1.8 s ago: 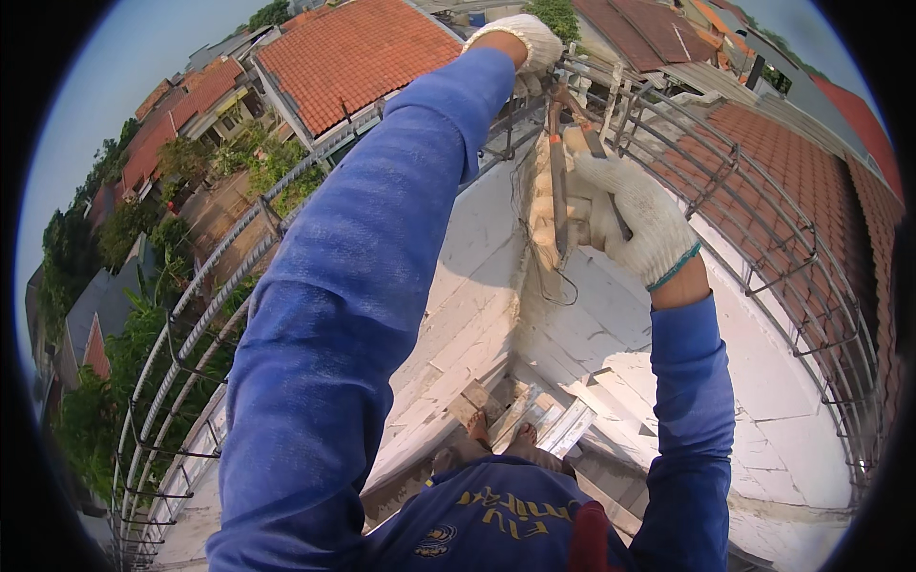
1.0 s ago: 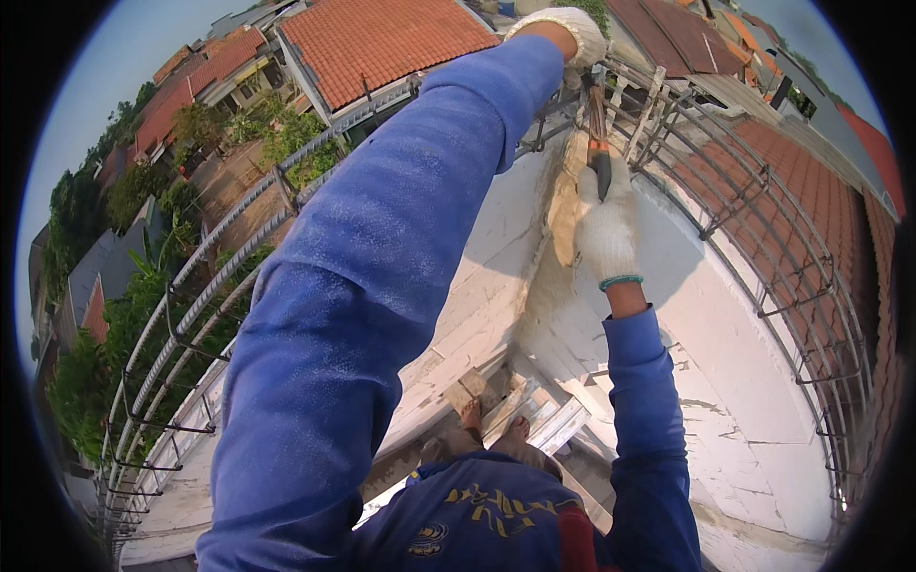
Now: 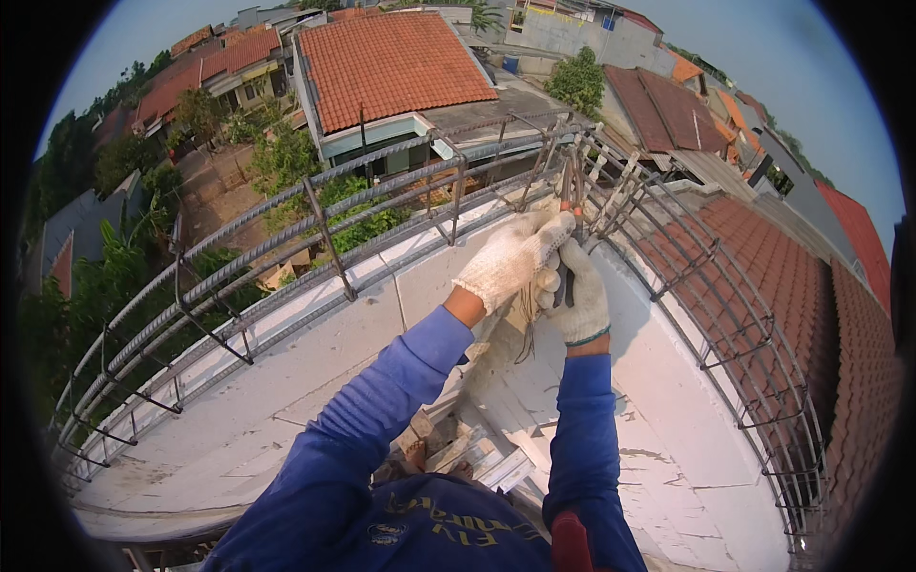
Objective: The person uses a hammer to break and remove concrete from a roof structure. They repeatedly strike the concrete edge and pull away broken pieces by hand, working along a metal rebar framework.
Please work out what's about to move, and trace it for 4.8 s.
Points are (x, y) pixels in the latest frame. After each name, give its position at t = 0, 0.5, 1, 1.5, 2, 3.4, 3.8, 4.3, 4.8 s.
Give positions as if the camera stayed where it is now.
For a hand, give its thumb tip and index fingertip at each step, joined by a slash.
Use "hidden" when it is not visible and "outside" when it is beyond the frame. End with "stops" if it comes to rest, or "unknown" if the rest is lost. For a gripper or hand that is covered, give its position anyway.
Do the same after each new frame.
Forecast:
pincers with orange and black handles: (571, 214) (594, 221) (596, 208) (590, 209) (591, 217) (622, 206) (628, 206) (612, 212) (609, 213)
thin dark tie wire: (527, 326) (557, 321) (628, 337) (642, 321) (551, 332) hidden hidden (556, 316) (681, 315)
left hand: (565, 218)/(562, 221) (593, 173)/(586, 208) (590, 195)/(596, 205) (588, 187)/(606, 204) (581, 192)/(595, 204) (612, 173)/(631, 202) (623, 173)/(646, 192) (615, 185)/(638, 203) (616, 175)/(629, 207)
right hand: (570, 240)/(553, 238) (570, 254)/(591, 253) (599, 236)/(585, 238) (589, 221)/(586, 212) (572, 239)/(595, 217) (617, 237)/(626, 242) (609, 251)/(633, 221) (596, 239)/(610, 233) (584, 264)/(629, 222)

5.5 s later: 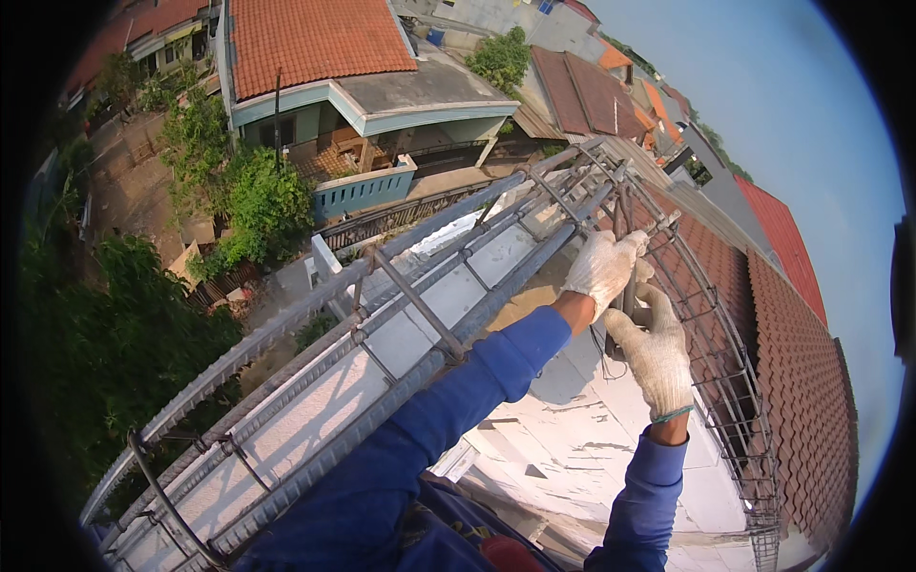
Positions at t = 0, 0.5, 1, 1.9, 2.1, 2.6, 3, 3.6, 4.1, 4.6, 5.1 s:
pincers with orange and black handles: (627, 279) (609, 276) (553, 415) (650, 502) (744, 488) (755, 442) (760, 407) (746, 419) stops
thin dark tie wire: (607, 357) (653, 371) (535, 428) (544, 420) hidden hidden hidden (552, 442) (554, 432) (533, 449) (526, 438)
left hand: (646, 235)/(638, 253) (617, 245)/(619, 252) (562, 387)/(564, 393) (528, 366)/(529, 359) (496, 382)/(496, 376) (482, 399)/(482, 391) (529, 392)/(532, 386) (554, 406)/(555, 409) (553, 400)/(547, 390) (530, 394)/(530, 413) (511, 407)/(500, 419)
right hand: (616, 306)/(631, 292) (614, 310)/(588, 304) (564, 439)/(545, 437) (656, 513)/(650, 479) (765, 483)/(766, 471) (780, 414)/(788, 409) (757, 422)/(768, 425) (551, 464)/(546, 454) (559, 468)/(554, 458) (540, 481)/(541, 468) (538, 484)/(537, 470)

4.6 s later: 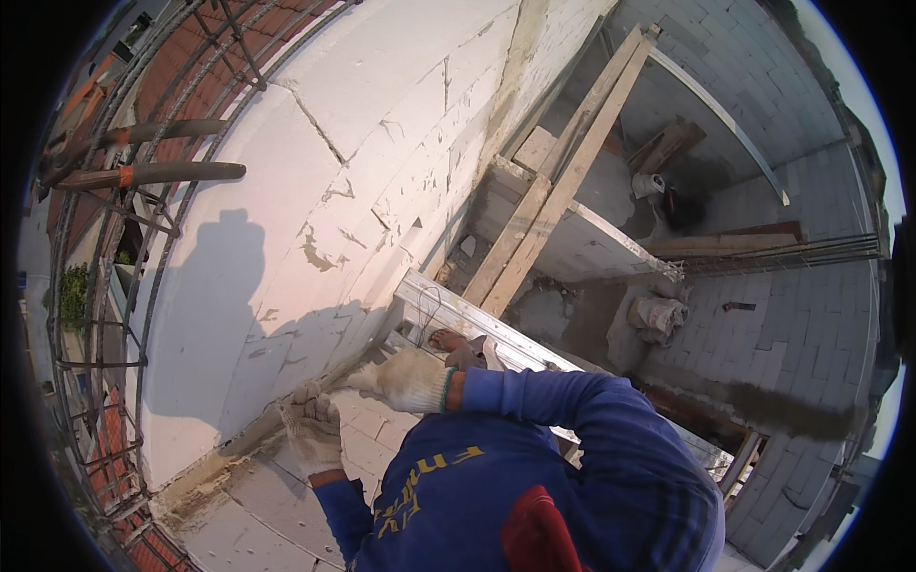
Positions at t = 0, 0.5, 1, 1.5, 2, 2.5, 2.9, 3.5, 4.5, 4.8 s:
thin dark tie wire: (336, 388) (326, 399) (346, 394) (346, 400) (339, 397) (329, 408) (325, 409) (312, 431) (290, 417) (268, 454)
left hand: (281, 404)/(301, 388) (304, 405)/(324, 401) (298, 414)/(305, 398) (323, 421)/(326, 413) (292, 417)/(288, 404) (261, 432)/(266, 419) (270, 436)/(279, 415) (240, 446)/(235, 427) (275, 430)/(282, 423) (273, 489)/(278, 477)
right hand: (370, 388)/(356, 380) (370, 410)/(355, 399) (371, 392)/(364, 384) (371, 395)/(364, 386) (361, 394)/(361, 393) (363, 411)/(360, 407) (354, 407)/(356, 400) (355, 433)/(349, 428) (324, 414)/(305, 411) (297, 428)/(285, 424)

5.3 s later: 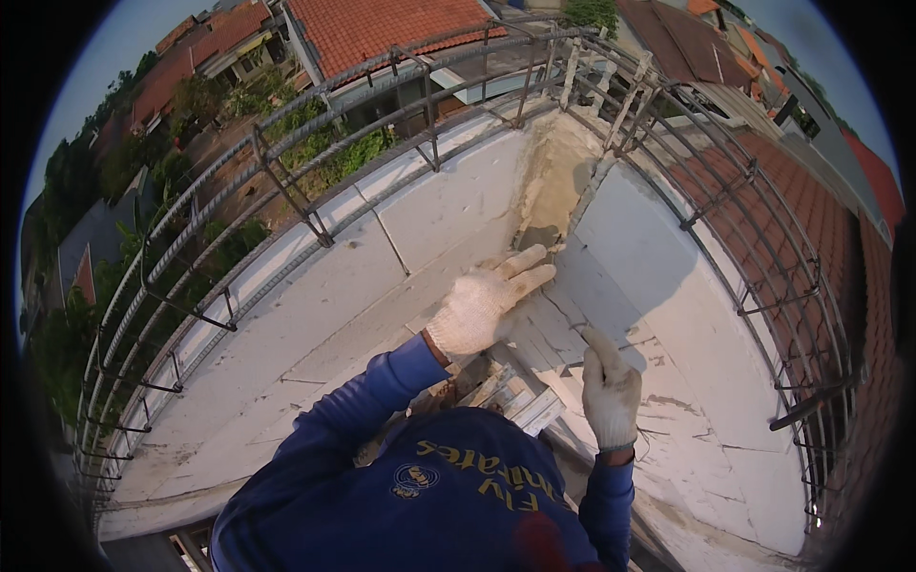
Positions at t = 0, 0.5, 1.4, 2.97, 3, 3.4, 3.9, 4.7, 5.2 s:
thin dark tie wire: (570, 320) (561, 334) (559, 330) (605, 172) (606, 169) (596, 157) (624, 152) (646, 226) (621, 243)
left hand: (530, 306)/(545, 277) (530, 336)/(540, 325) (526, 323)/(538, 328) (578, 151)/(583, 117) (577, 150)/(583, 118) (572, 119)/(579, 127) (580, 100)/(587, 96) (568, 96)/(577, 93) (572, 114)/(575, 106)
right hand: (592, 356)/(590, 339) (587, 355)/(586, 337) (576, 377)/(574, 364) (607, 197)/(625, 179) (602, 193)/(621, 176) (593, 174)/(601, 162) (639, 170)/(641, 169) (603, 83)/(604, 72) (585, 108)/(587, 95)

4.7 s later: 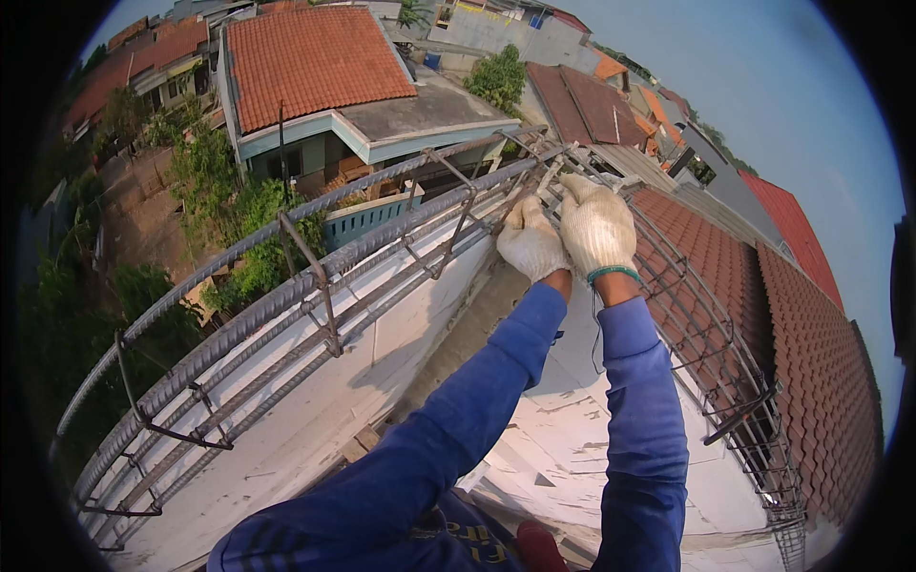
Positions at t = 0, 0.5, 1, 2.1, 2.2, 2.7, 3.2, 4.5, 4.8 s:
pincers with orange and black handles: (740, 413) (740, 413) (740, 413) (740, 413) (740, 413) (768, 394) (760, 422) (533, 269) (532, 263)
thin dark tie wire: (593, 315) (573, 331) (552, 339) (497, 324) (487, 317) (478, 298) (464, 276) (543, 335) (546, 330)
left hand: (530, 199)/(536, 196) (535, 218)/(533, 208) (556, 226)/(539, 205) (481, 353)/(492, 342) (472, 357)/(480, 343) (468, 342)/(474, 318) (454, 325)/(459, 296) (511, 355)/(526, 328) (521, 350)/(544, 328)
right hand: (570, 196)/(568, 183) (550, 216)/(548, 201) (540, 202)/(552, 200) (611, 332)/(613, 321) (715, 377)/(722, 369) (779, 374)/(777, 386) (751, 415)/(746, 406) (528, 286)/(513, 272) (527, 296)/(511, 286)

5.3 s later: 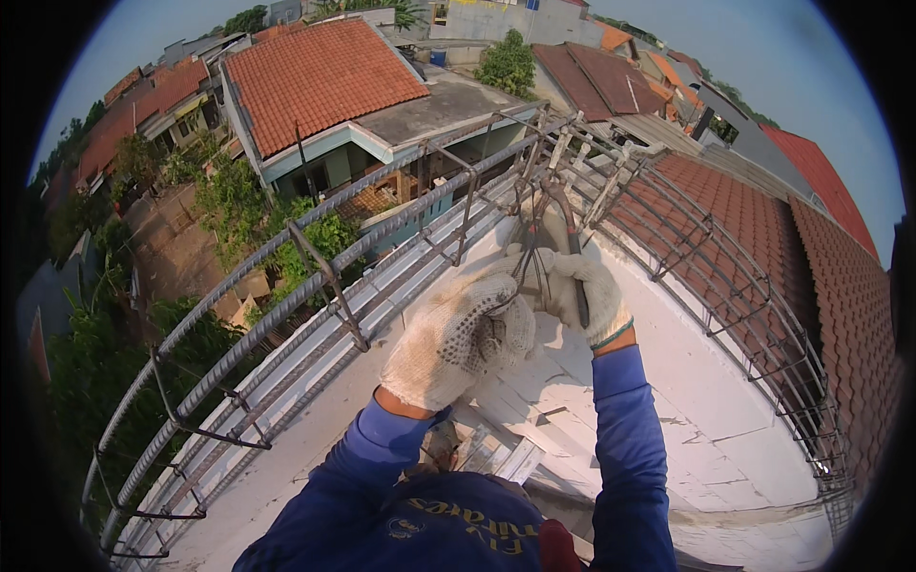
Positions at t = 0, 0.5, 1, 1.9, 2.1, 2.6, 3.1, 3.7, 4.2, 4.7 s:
pincers with orange and black handles: (552, 237) (554, 236) (570, 229) (568, 241) (564, 248) (555, 253) (566, 227) (574, 234) (592, 236) (568, 235)
thin dark tie wire: (532, 269) (524, 303) (568, 335) (658, 300) (628, 309) (634, 322) (529, 329) (551, 338) (650, 317) (622, 317)
left hand: (489, 300)/(511, 280) (492, 326)/(520, 300) (550, 350)/(565, 323) (532, 225)/(545, 221) (553, 213)/(566, 210) (568, 196)/(582, 213) (564, 201)/(591, 211) (559, 191)/(571, 202) (576, 196)/(586, 208) (563, 202)/(574, 208)
right hand: (559, 253)/(537, 230) (550, 247)/(547, 228) (565, 236)/(561, 231) (556, 238)/(543, 253) (565, 237)/(543, 251) (546, 255)/(538, 273) (580, 249)/(554, 264) (574, 246)/(566, 278) (606, 289)/(604, 268) (558, 251)/(542, 269)

